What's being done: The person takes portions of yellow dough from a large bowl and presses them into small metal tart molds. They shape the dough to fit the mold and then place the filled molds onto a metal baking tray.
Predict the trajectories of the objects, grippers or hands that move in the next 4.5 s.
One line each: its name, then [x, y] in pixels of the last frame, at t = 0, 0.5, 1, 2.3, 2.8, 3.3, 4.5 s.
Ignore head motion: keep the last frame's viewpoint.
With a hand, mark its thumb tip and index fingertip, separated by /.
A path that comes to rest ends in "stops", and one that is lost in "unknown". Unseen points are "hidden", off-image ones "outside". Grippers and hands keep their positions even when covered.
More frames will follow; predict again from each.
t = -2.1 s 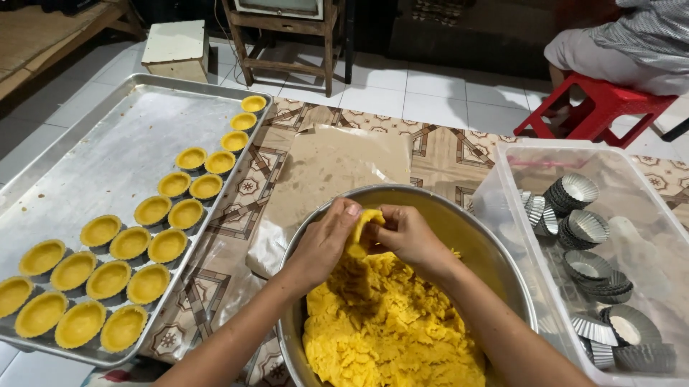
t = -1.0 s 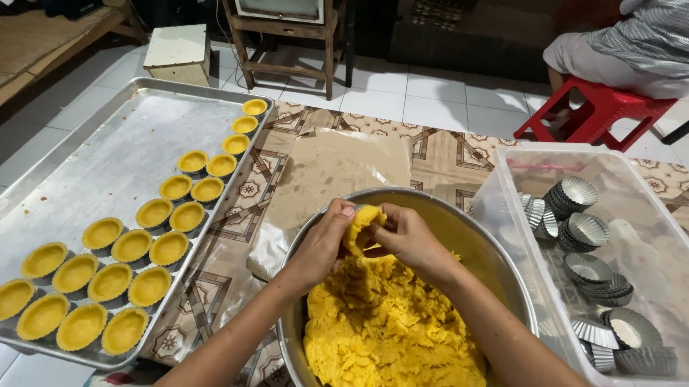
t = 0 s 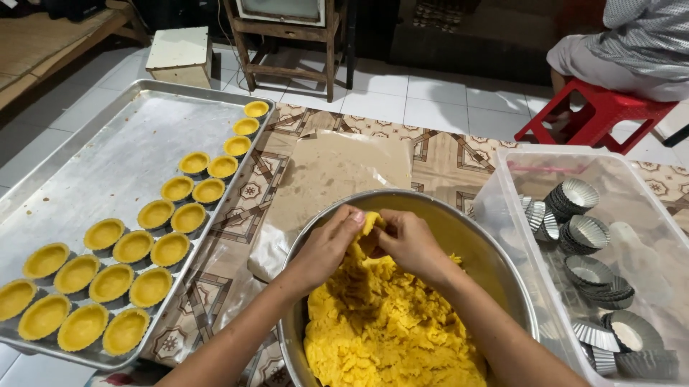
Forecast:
dough-lined tart mold: [364, 233] [363, 235] [361, 228] [339, 228] [342, 234] [340, 237] [354, 220]
left hand: [364, 218]/[371, 224] [360, 215]/[365, 231] [345, 203]/[362, 216] [326, 194]/[351, 218] [332, 196]/[356, 228] [334, 198]/[352, 230] [347, 206]/[344, 194]
right hand: [367, 232]/[364, 235] [368, 230]/[366, 225] [351, 230]/[356, 227] [352, 241]/[359, 239] [356, 245]/[364, 228] [355, 242]/[360, 237] [363, 217]/[366, 226]

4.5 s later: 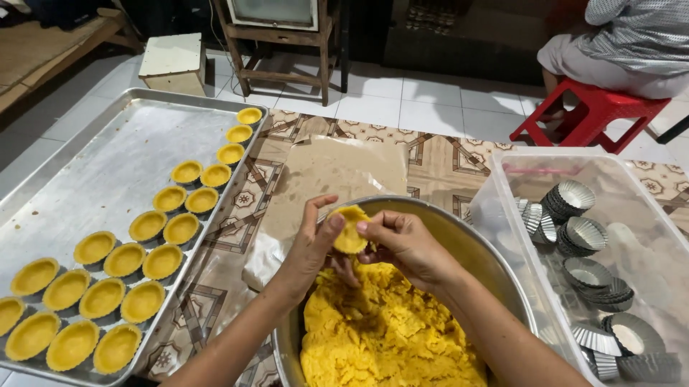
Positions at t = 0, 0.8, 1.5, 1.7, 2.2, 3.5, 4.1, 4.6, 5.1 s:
dough-lined tart mold: [349, 229] [336, 225] [334, 230] [339, 222] [336, 224] [340, 230] [337, 242] [332, 244] [334, 247]
left hand: [340, 216]/[338, 202] [324, 201]/[330, 215] [316, 194]/[350, 217] [347, 224]/[340, 216] [314, 195]/[348, 217] [310, 201]/[347, 222] [320, 204]/[344, 232] [304, 197]/[345, 232] [310, 194]/[326, 207]
right hand: [358, 225]/[361, 234] [350, 233]/[350, 228] [350, 230]/[353, 229] [355, 222]/[356, 229] [362, 216]/[347, 236] [360, 219]/[355, 227] [355, 228]/[352, 226] [365, 220]/[365, 239] [365, 220]/[363, 237]

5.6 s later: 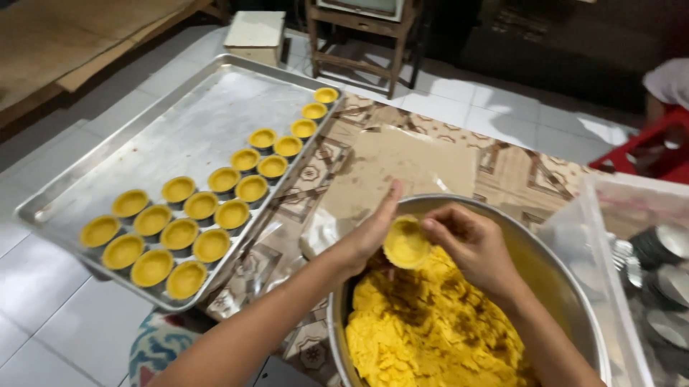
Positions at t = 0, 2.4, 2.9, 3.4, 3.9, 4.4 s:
dough-lined tart mold: [406, 243] [61, 212] [82, 210] stops
left hand: [400, 168]/[400, 192] [52, 198]/[59, 204] [48, 213]/[23, 209] [225, 239]/[227, 222] [375, 289]/[399, 263] [448, 261]/[455, 265]

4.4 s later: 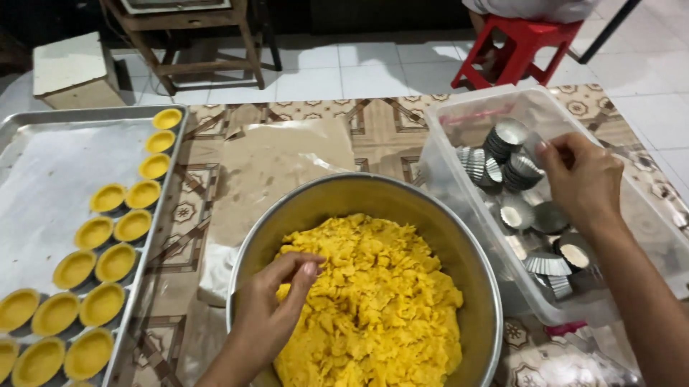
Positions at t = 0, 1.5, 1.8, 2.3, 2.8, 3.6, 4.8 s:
fluted metal tart mold: [535, 147] [296, 263] [293, 264] [291, 258] [287, 264] [279, 266] [292, 252]
portion of yellow dough: hidden hidden hidden [301, 248] [289, 254] [289, 251] [300, 241]
left hand: [312, 265]/[327, 262] [287, 229]/[294, 240] [286, 229]/[285, 238] [290, 215]/[295, 232] [304, 235]/[301, 243] [279, 216]/[294, 217] [312, 254]/[294, 246]
right hand: [536, 152]/[532, 160] [345, 251]/[330, 246] [344, 243]/[338, 229] [305, 248]/[305, 232] [338, 266]/[331, 251] [294, 244]/[295, 227] [299, 250]/[301, 246]

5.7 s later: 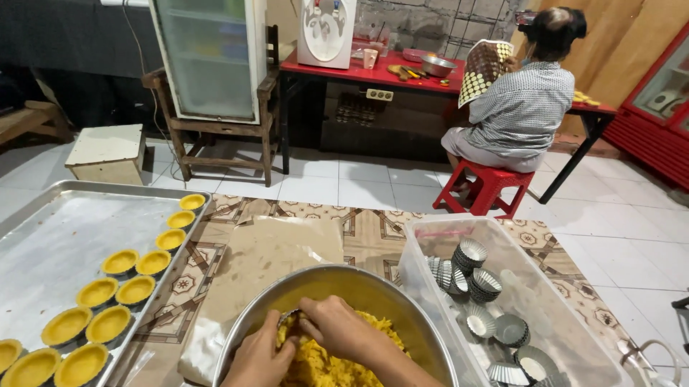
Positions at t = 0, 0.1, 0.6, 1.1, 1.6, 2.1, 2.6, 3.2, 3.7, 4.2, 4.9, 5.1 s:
left hand: [294, 340]/[282, 333] [287, 342]/[282, 333] [289, 331]/[278, 318] [288, 336]/[280, 328] [287, 334]/[280, 323] [286, 339]/[281, 329] [294, 334]/[287, 330] [292, 335]/[288, 330] [290, 343]/[287, 322] [302, 339]/[290, 321] [289, 336]/[279, 318] [288, 331]/[287, 324]
right hand: [300, 321]/[307, 330] [297, 332]/[304, 333] [295, 320]/[305, 329] [293, 321]/[302, 332] [291, 329]/[291, 324] [289, 327]/[294, 332] [291, 327]/[294, 327] [293, 324]/[299, 332] [289, 330]/[292, 324] [290, 328]/[291, 324] [289, 328]/[286, 319] [288, 321]/[288, 322]

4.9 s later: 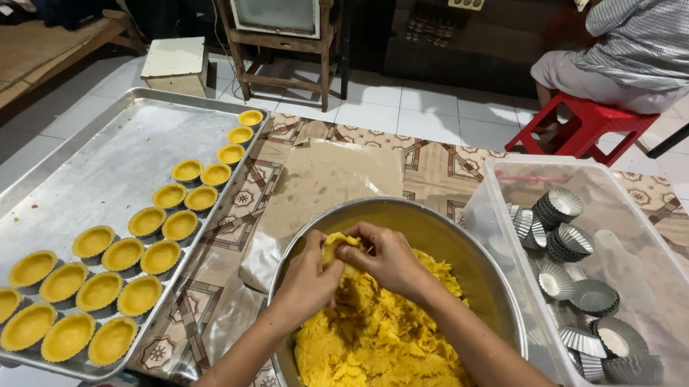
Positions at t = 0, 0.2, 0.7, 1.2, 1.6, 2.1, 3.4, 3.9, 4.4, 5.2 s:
right hand: [342, 255]/[338, 246] [341, 248]/[340, 249] [343, 246]/[340, 246] [337, 252]/[338, 252] [341, 247]/[343, 245] [345, 246]/[344, 247] [343, 255]/[344, 258] [346, 256]/[338, 254] [345, 251]/[347, 252] [350, 253]/[357, 259]

